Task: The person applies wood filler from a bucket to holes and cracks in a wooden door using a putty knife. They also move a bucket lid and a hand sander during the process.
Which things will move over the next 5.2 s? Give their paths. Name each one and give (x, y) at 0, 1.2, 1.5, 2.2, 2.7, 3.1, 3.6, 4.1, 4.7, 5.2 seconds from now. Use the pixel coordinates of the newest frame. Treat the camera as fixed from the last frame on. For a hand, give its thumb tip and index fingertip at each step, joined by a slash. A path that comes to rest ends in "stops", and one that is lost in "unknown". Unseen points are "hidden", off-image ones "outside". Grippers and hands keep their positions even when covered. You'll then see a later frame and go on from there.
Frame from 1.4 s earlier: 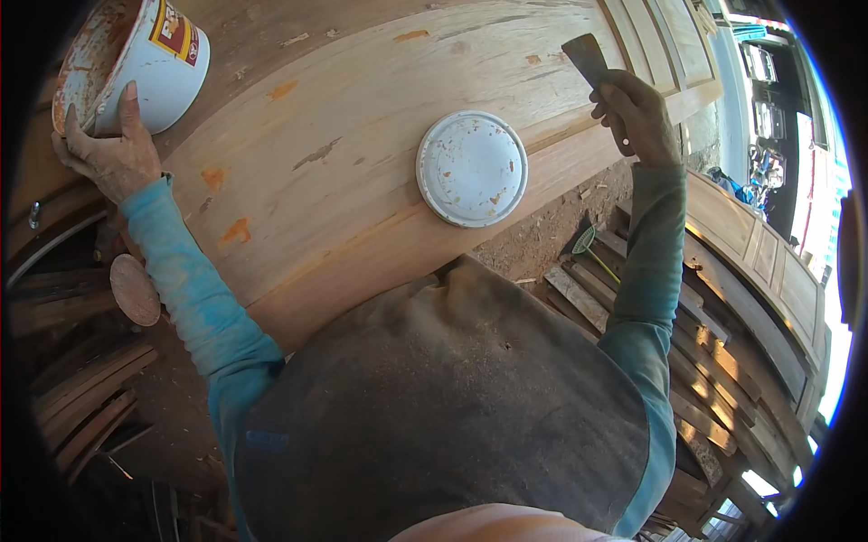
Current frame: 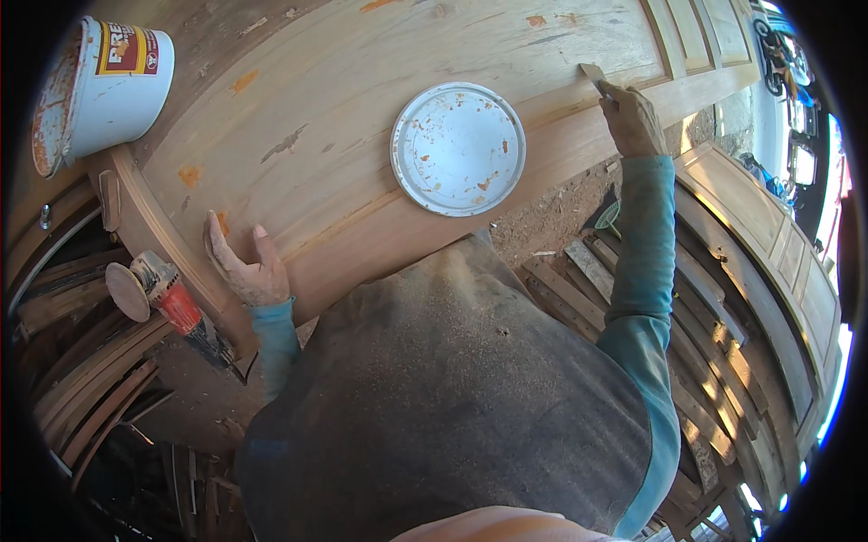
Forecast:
round white bucket lid: (458, 149) (458, 149) (460, 151) (458, 152) (435, 170) (410, 178) stops
putty knife: (597, 80) (550, 102) (577, 45) (571, 23) (596, 44) (539, 34) (481, 41) (464, 18) (478, 42) (493, 69)
left hand: (256, 228)/(211, 212) (370, 164)/(344, 124) (413, 152)/(409, 119) (395, 142)/(391, 115) (362, 176)/(356, 156) (335, 195)/(318, 178) (349, 186)/(329, 173) (352, 188)/(332, 171) stops
right hand: (605, 98)/(602, 83) (563, 128)/(562, 101) (585, 71)/(586, 48) (580, 53)/(578, 34) (602, 65)/(599, 44) (558, 63)/(545, 38) (507, 65)/(484, 40) (497, 40)/(467, 12) (506, 63)/(487, 37) (516, 97)/(504, 67)

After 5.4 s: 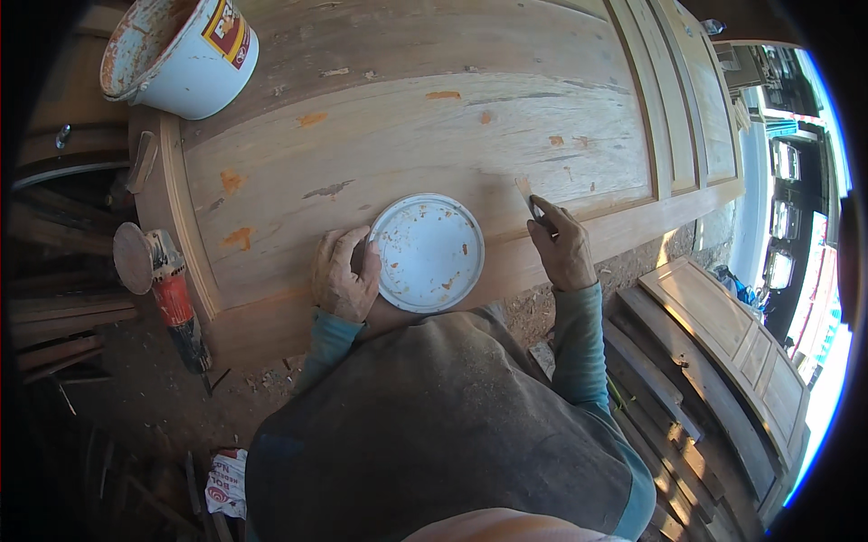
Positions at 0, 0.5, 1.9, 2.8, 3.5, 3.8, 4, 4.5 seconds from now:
putty knife: (529, 198) (602, 177) (613, 102) (615, 152) (604, 158) (594, 153) (602, 151) (616, 147)
left hand: (374, 246)/(364, 229) (328, 242)/(308, 223) (306, 243)/(296, 233) stops
right hand: (534, 224)/(537, 198) (603, 198)/(604, 179) (616, 120)/(615, 103) (617, 170)/(617, 149) (606, 173)/(606, 153) (602, 175)/(603, 154) (607, 175)/(607, 155) (620, 165)/(621, 147)

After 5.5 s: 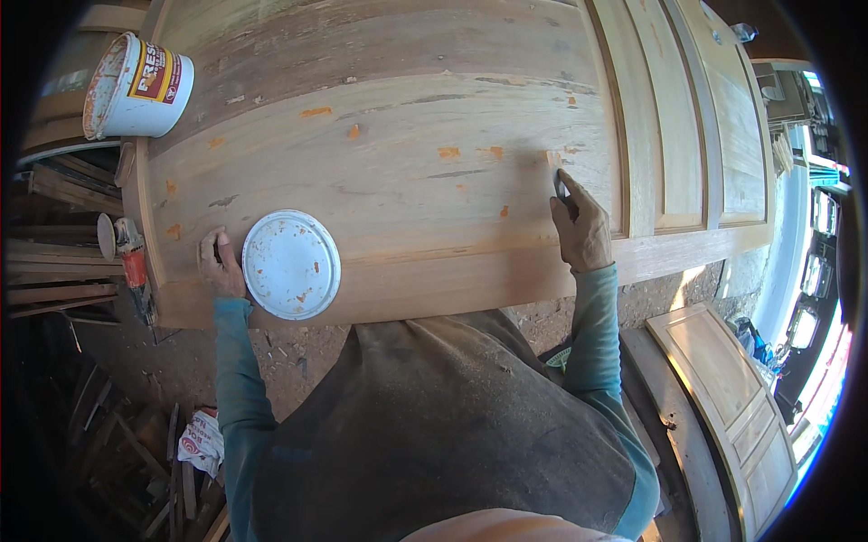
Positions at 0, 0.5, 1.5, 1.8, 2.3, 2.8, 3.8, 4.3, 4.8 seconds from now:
putty knife: (556, 173) (575, 175) (607, 83) (558, 133) (477, 136) (461, 132) (447, 103) (443, 5) (439, 1)
left hand: (220, 237)/(219, 230) (222, 242)/(220, 235) (245, 250)/(238, 233) (251, 256)/(246, 240) (260, 262)/(252, 246) (256, 263)/(249, 247) (256, 274)/(253, 261) stops
right hand: (558, 203)/(562, 177) (577, 202)/(577, 178) (597, 119)/(611, 102) (542, 171)/(567, 151) (468, 165)/(501, 144) (448, 168)/(462, 156) (434, 130)/(446, 125) (446, 18)/outside (439, 17)/outside

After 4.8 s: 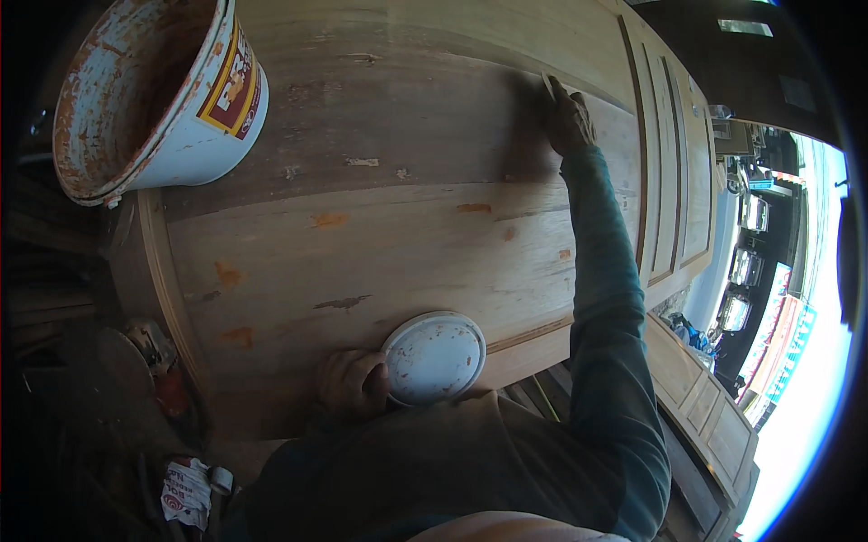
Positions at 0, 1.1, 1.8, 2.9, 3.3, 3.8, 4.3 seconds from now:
putty knife: (549, 87) (556, 86) (205, 69) outside outside outside (509, 56)
right hand: (548, 105)/(549, 79) (560, 108)/(562, 79) (188, 57)/(203, 42) outside outside outside outside

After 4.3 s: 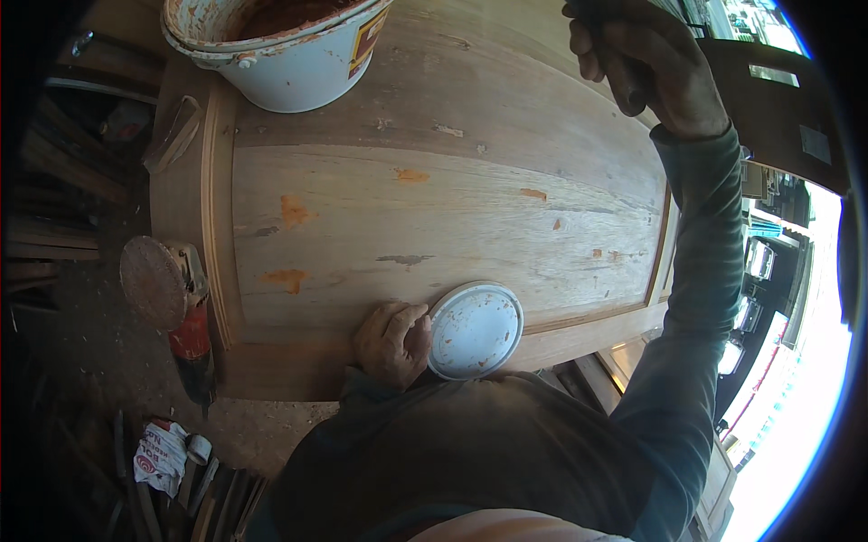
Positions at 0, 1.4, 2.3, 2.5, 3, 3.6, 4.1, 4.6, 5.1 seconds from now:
putty knife: (617, 68) (608, 109) (596, 120) (606, 107) (607, 110) (628, 114) (609, 125) (612, 113) (583, 216)
left hand: (421, 318)/(421, 306) (421, 318)/(421, 309) (423, 321)/(422, 311) (423, 320)/(422, 309) (422, 320)/(421, 310) (422, 319)/(421, 309) (421, 317)/(421, 307) (421, 319)/(420, 308) (428, 255)/(415, 219)
right hand: (617, 20)/(572, 10) (614, 127)/(615, 118) (600, 137)/(600, 124) (604, 120)/(603, 108) (609, 126)/(610, 112) (625, 127)/(624, 116) (615, 145)/(611, 132) (611, 130)/(606, 126) (577, 243)/(583, 216)

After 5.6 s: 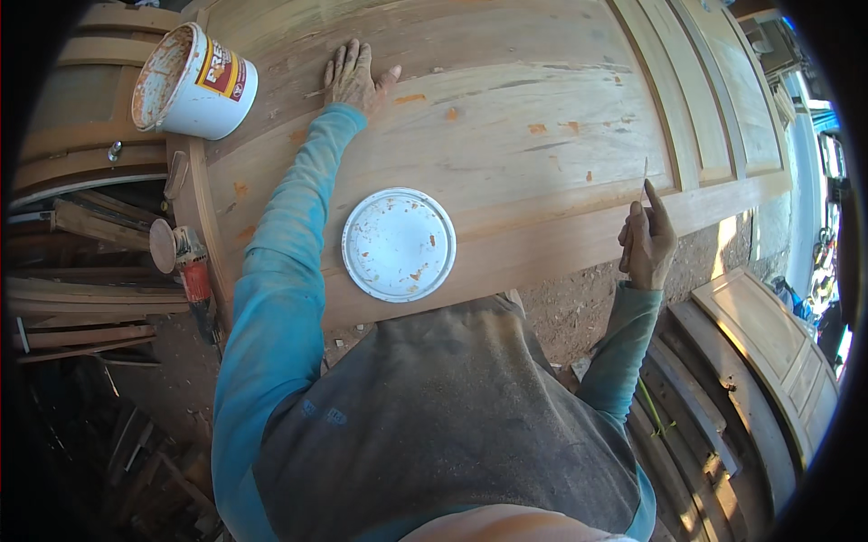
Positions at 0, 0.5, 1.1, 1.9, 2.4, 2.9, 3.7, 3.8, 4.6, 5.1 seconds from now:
putty knife: (646, 176) (682, 272) (655, 323) (638, 323) (616, 282) (565, 208) (442, 149) (426, 141) (408, 113) (398, 112)
left hand: (395, 71)/(362, 43) (403, 97)/(375, 58) (390, 86)/(376, 54) (399, 109)/(384, 76) (408, 120)/(394, 84) (414, 142)/(402, 104) (388, 167)/(373, 133) (369, 184)/(353, 149) (355, 212)/(335, 172) unknown
right hand: (635, 204)/(644, 184) (670, 287)/(680, 275) (643, 329)/(658, 315) (624, 330)/(644, 315) (602, 297)/(618, 278) (553, 235)/(570, 212) (446, 177)/(454, 150) (430, 167)/(438, 142) (412, 134)/(415, 111) (406, 132)/(413, 116)

